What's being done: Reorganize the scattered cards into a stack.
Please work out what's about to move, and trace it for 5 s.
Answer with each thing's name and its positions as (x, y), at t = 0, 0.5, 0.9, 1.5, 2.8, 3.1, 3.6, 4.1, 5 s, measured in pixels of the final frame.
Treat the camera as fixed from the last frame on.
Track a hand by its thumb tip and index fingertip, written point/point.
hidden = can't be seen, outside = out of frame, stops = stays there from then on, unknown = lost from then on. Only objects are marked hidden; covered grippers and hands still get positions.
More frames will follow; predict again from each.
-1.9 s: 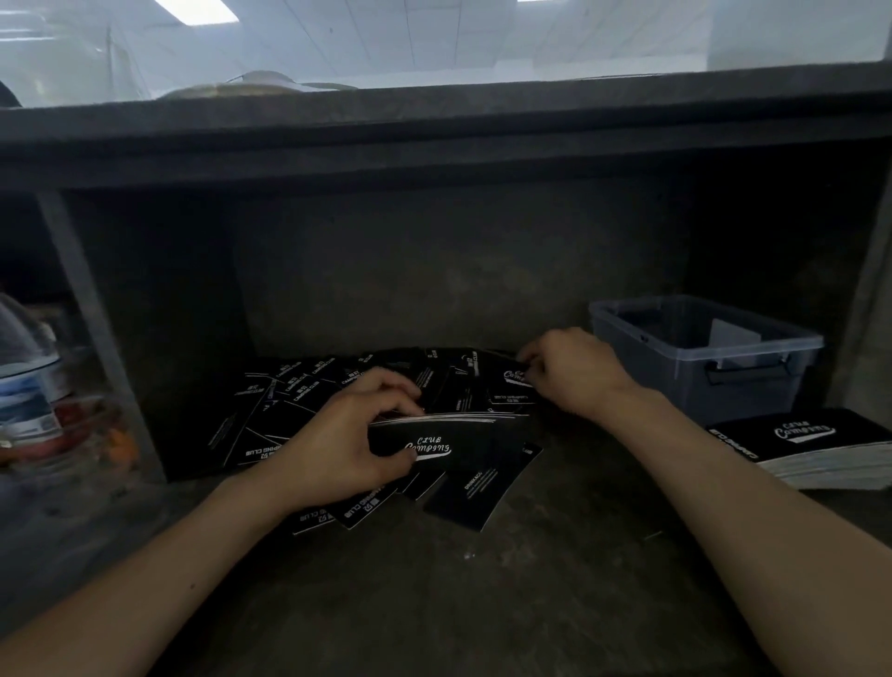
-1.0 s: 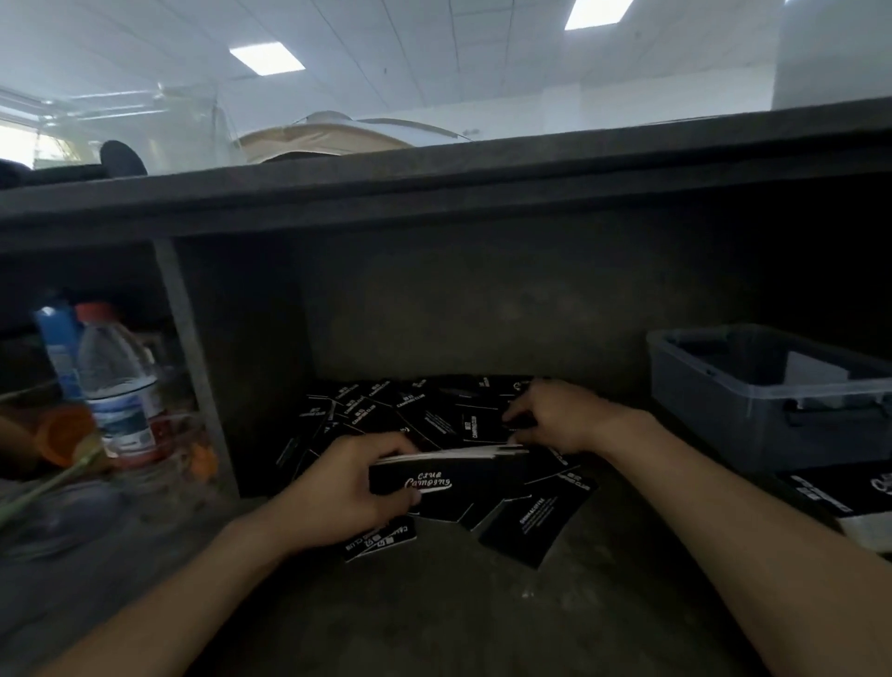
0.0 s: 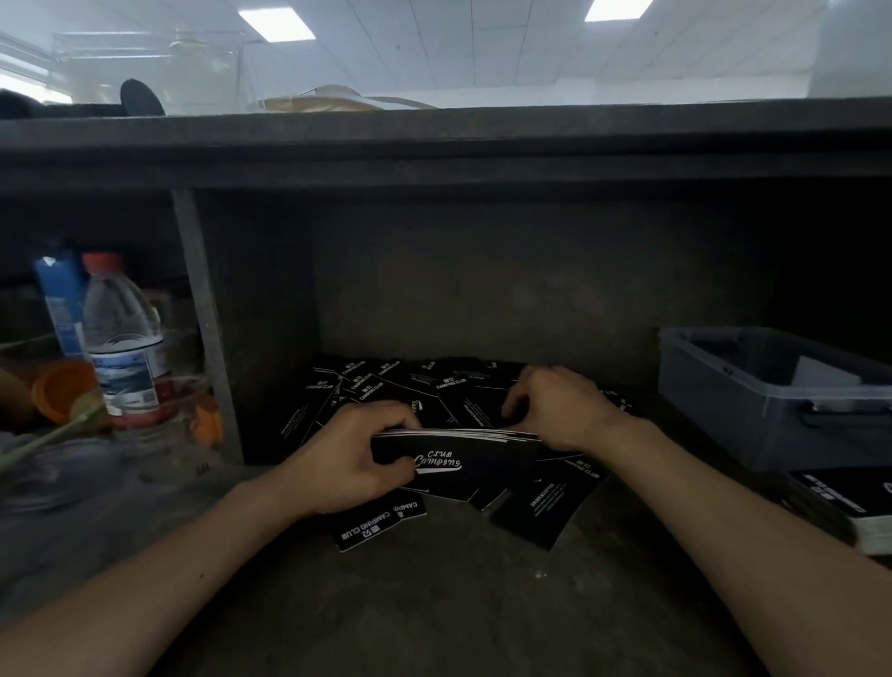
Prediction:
black printed card: hidden hidden hidden hidden (547, 422) (551, 451) (497, 375) (495, 393) (474, 417)
left hand: (416, 461)/(421, 451) (417, 463)/(425, 416) (423, 460)/(439, 436) (427, 464)/(434, 400) (432, 462)/(442, 445) (431, 462)/(443, 445) (430, 460)/(433, 410) (426, 450)/(447, 395) (431, 462)/(452, 419)
right hand: (493, 429)/(500, 416) (527, 371)/(519, 364) (533, 408)/(550, 394) (566, 360)/(554, 350) (541, 429)/(546, 397) (537, 425)/(521, 418) (519, 387)/(523, 342) (536, 383)/(533, 371) (520, 420)/(505, 419)

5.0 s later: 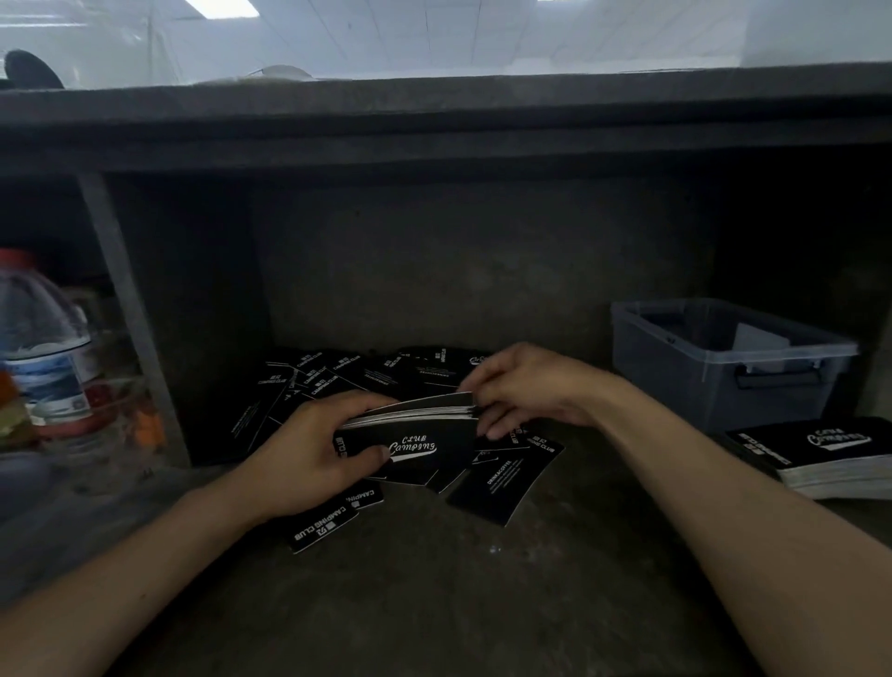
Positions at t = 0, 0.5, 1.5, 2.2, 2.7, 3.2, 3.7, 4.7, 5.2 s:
black printed card: hidden (490, 364) (508, 370) hidden hidden hidden hidden hidden hidden
black printed card: hidden hidden hidden (517, 386) (490, 354) hidden hidden hidden hidden
black printed card: hidden hidden hidden hidden hidden (541, 392) (514, 343) hidden hidden
black printed card: hidden hidden hidden hidden hidden hidden hidden (546, 371) (432, 391)
left hand: (386, 448)/(406, 404) (385, 436)/(414, 386) (387, 450)/(401, 401) (391, 449)/(404, 422) (391, 457)/(397, 379) (394, 452)/(409, 418) (394, 454)/(406, 426) (394, 451)/(410, 418) (394, 453)/(392, 387)
right hand: (475, 401)/(460, 401) (526, 377)/(541, 384) (497, 346)/(511, 331) (512, 380)/(534, 384) (515, 357)/(514, 341) (531, 417)/(549, 375) (516, 334)/(533, 286) (566, 348)/(580, 331) (458, 384)/(464, 378)

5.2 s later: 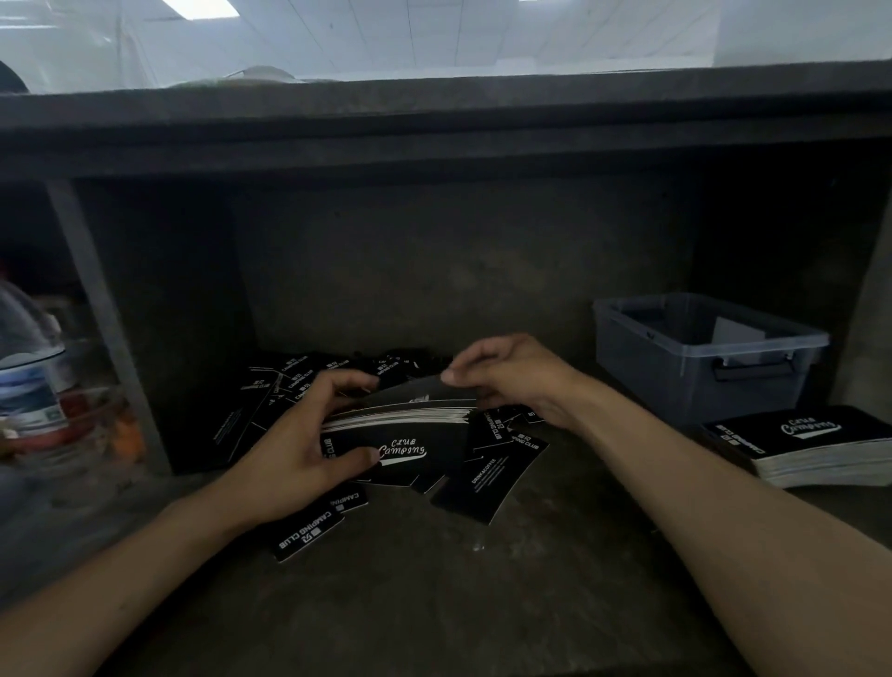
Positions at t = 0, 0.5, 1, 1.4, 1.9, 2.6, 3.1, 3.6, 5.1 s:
black printed card: hidden (536, 375) (490, 362) (425, 396) hidden hidden hidden hidden hidden
black printed card: hidden hidden hidden hidden (478, 414) (501, 328) (442, 375) (438, 407) hidden
left hand: (378, 455)/(375, 389) (376, 452)/(395, 414) (381, 453)/(392, 416) (377, 453)/(390, 386) (372, 466)/(375, 433) (372, 463)/(379, 432) (369, 457)/(388, 394) (374, 455)/(398, 407) (373, 458)/(389, 424)
right hand: (441, 384)/(448, 378) (546, 379)/(563, 364) (503, 335)/(509, 309) (483, 398)/(460, 391) (508, 429)/(489, 400) (492, 359)/(493, 346) (479, 344)/(462, 341) (488, 407)/(481, 399) (515, 416)/(515, 392)

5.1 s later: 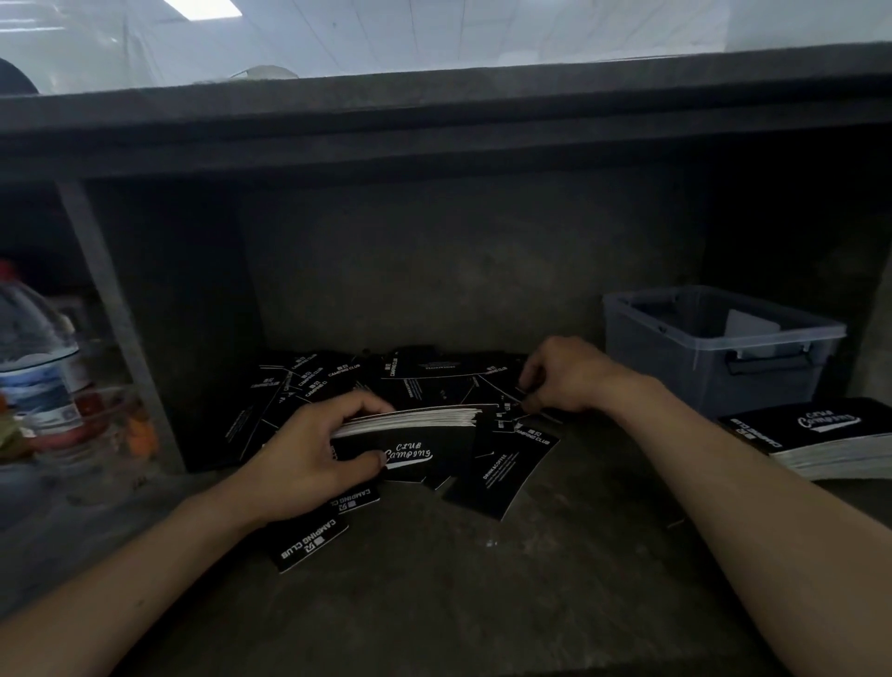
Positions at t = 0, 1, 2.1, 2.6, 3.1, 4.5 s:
black printed card: hidden hidden (502, 384) (494, 347) (427, 366) hidden
left hand: (384, 455)/(400, 421) (386, 458)/(392, 429) (388, 456)/(400, 419) (389, 460)/(399, 423) (387, 460)/(394, 368) (388, 454)/(406, 408)
right hand: (525, 412)/(525, 388) (503, 389)/(499, 380) (502, 402)/(518, 389) (509, 346)/(506, 328) (454, 384)/(450, 353) (524, 401)/(545, 384)

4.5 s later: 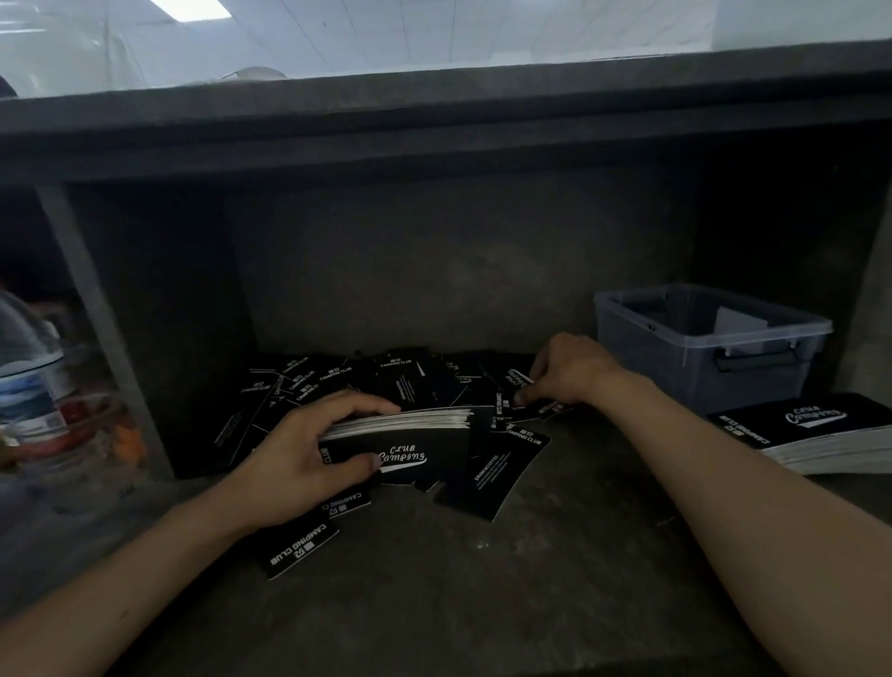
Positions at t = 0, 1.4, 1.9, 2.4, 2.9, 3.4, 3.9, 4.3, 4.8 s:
black printed card: hidden hidden (498, 401) (465, 394) (491, 337) (485, 386) (447, 410) hidden hidden
black printed card: hidden hidden hidden hidden hidden hidden hidden (563, 415) (495, 348)
left hand: (378, 457)/(396, 410) (384, 457)/(397, 409) (381, 464)/(381, 422) (383, 462)/(378, 420) (377, 463)/(371, 431) (382, 460)/(371, 429) (381, 463)/(383, 402) (381, 461)/(389, 420) (382, 460)/(391, 420)
right hand: (515, 401)/(537, 384) (493, 370)/(470, 358) (535, 391)/(526, 373) (497, 370)/(487, 374) (519, 335)/(510, 307) (452, 355)/(452, 342) (468, 376)/(451, 380) (529, 418)/(528, 381) (500, 337)/(489, 311)

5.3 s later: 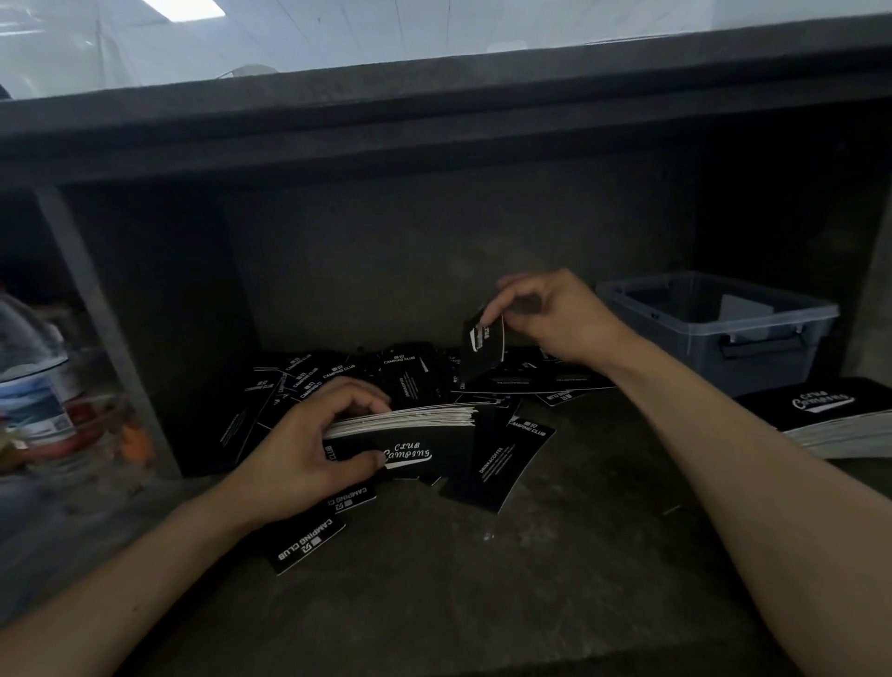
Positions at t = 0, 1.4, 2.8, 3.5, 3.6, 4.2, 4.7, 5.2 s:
stack of black cards: (400, 442) (343, 400) (404, 443) stops
black printed card: hidden hidden (491, 382) (420, 399) hidden hidden hidden hidden
left hand: (385, 458)/(389, 419) (315, 422)/(323, 387) (387, 464)/(397, 414) (394, 472)/(372, 407) (399, 474)/(373, 400) (392, 475)/(394, 415) (395, 471)/(397, 415) (399, 472)/(395, 422)
right hand: (508, 321)/(484, 319) (421, 389)/(398, 360) (502, 377)/(483, 357) (470, 393)/(455, 387) (458, 380)/(439, 384) (545, 326)/(549, 327) (564, 421)/(543, 388) (541, 417)/(524, 384)

